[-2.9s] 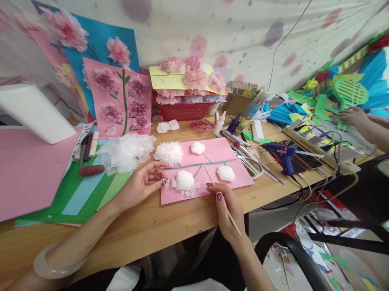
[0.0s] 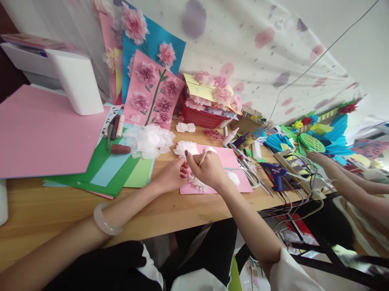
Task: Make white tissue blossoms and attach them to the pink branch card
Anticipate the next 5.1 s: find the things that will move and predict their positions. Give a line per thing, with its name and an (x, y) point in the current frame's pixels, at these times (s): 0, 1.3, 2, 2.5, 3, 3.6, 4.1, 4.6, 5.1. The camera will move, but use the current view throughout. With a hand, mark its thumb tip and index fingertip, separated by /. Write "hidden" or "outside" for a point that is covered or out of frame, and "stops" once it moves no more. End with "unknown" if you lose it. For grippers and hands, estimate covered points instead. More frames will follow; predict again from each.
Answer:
wooden stick: (202, 159) (246, 187) (246, 188) (246, 188) (247, 188) (234, 185) (229, 181) (226, 180) (230, 181)
small white tissue piece: hidden hidden hidden (167, 152) (167, 149) (192, 170) (192, 177) (191, 175) (192, 173)
left hand: (186, 180)/(190, 169) (164, 143)/(164, 140) (160, 146)/(164, 141) (163, 150)/(162, 153) (164, 146)/(166, 142) (190, 168)/(191, 153) (191, 174)/(192, 159) stops
right hand: (186, 153)/(202, 169) (245, 175)/(234, 180) (245, 176)/(234, 181) (246, 176)/(234, 181) (247, 175)/(235, 181) (234, 171)/(220, 183) (230, 169)/(220, 186) (230, 168)/(221, 184) (236, 170)/(225, 184)

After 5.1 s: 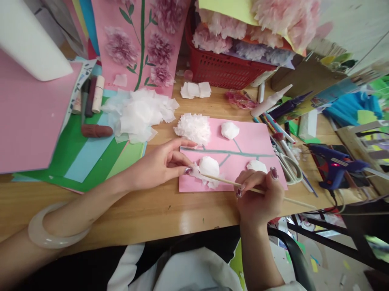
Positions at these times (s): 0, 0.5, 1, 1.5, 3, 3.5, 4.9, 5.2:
wooden stick: (255, 190) (259, 202) (261, 215) (272, 224) (250, 233) (233, 222) (280, 200) (286, 206)
small white tissue piece: (194, 171) (194, 179) (196, 184) (206, 178) (198, 183) hidden hidden hidden
left hand: (191, 170)/(196, 149) (195, 179)/(202, 155) (197, 186)/(204, 157) (201, 174)/(203, 154) (195, 180)/(196, 159) (193, 187)/(202, 155) unknown
right hand: (270, 172)/(246, 195) (272, 180)/(244, 206) (282, 196)/(246, 215) (285, 205)/(245, 212) (242, 205)/(221, 213) (224, 198)/(212, 211) (282, 189)/(269, 188) (287, 191)/(273, 190)

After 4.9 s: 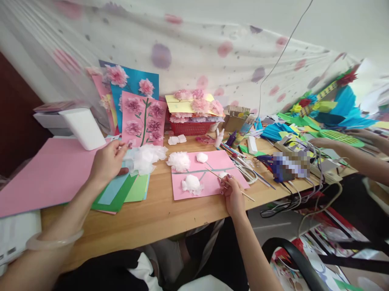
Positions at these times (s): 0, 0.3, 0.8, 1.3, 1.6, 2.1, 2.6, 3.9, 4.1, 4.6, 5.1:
wooden stick: (231, 184) (234, 187) (234, 189) (209, 191) (202, 191) (205, 191) (201, 194) (202, 195) (201, 193) (210, 196) (220, 201)
small white tissue piece: hidden hidden (133, 148) (176, 185) (175, 185) (176, 184) (175, 185) (176, 188) (176, 189) (176, 189) (185, 185)
right hand: (227, 176)/(225, 180) (229, 177)/(227, 181) (229, 178)/(227, 184) (214, 183)/(204, 191) (209, 183)/(199, 192) (212, 182)/(201, 191) (208, 185)/(198, 195) (209, 184)/(197, 195) (211, 183)/(199, 194) (217, 184)/(203, 195) (222, 192)/(208, 201)

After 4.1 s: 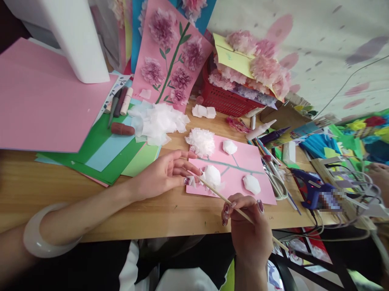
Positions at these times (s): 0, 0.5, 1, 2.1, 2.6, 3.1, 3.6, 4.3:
wooden stick: (238, 210) (252, 222) (262, 233) (247, 229) (264, 241) (285, 226) (281, 226) (279, 226)
small white tissue piece: (193, 181) (192, 181) (205, 179) (204, 182) hidden hidden hidden hidden
left hand: (191, 182)/(197, 160) (191, 183)/(198, 161) (203, 184)/(205, 168) (199, 191)/(204, 158) (197, 191)/(202, 158) (153, 120)/(154, 109) (144, 122)/(140, 123) (142, 122)/(135, 107)
right hand: (258, 202)/(234, 211) (269, 209)/(242, 216) (270, 221)/(240, 222) (242, 204)/(225, 215) (273, 221)/(239, 221) (306, 220)/(271, 212) (299, 222)/(267, 215) (297, 222)/(270, 219)

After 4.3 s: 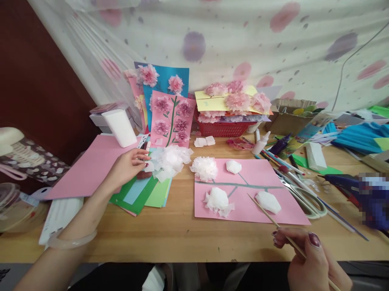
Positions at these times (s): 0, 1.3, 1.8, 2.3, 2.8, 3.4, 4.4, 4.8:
wooden stick: (293, 244) (257, 247) (258, 252) (256, 247) (261, 247) (277, 245) (243, 242) (237, 232)
small white tissue piece: (150, 166) (203, 218) (203, 213) (203, 211) (206, 205) (222, 207) (212, 205) hidden
left hand: (152, 165)/(149, 156) (203, 212)/(209, 191) (205, 220)/(209, 192) (204, 210)/(208, 191) (206, 206)/(208, 187) (210, 202)/(225, 194) (202, 206)/(205, 177) (201, 205)/(206, 179)
right hand: (308, 236)/(284, 238) (279, 229)/(249, 246) (278, 236)/(246, 250) (277, 230)/(247, 247) (283, 235)/(252, 244) (287, 231)/(258, 236) (236, 217)/(224, 230) (229, 210)/(222, 227)

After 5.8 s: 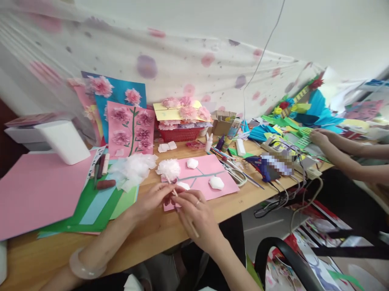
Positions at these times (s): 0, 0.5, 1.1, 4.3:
wooden stick: (185, 213) (164, 203) (162, 203) (155, 206)
dark smartphone: hidden (267, 169) (269, 174) (274, 173)
left hand: (176, 182)/(179, 197) (168, 182)/(165, 190) (164, 186)/(165, 190) (160, 183)/(157, 186)
right hand: (183, 209)/(171, 202) (260, 172)/(265, 173) (270, 172)/(267, 172) (275, 172)/(277, 174)

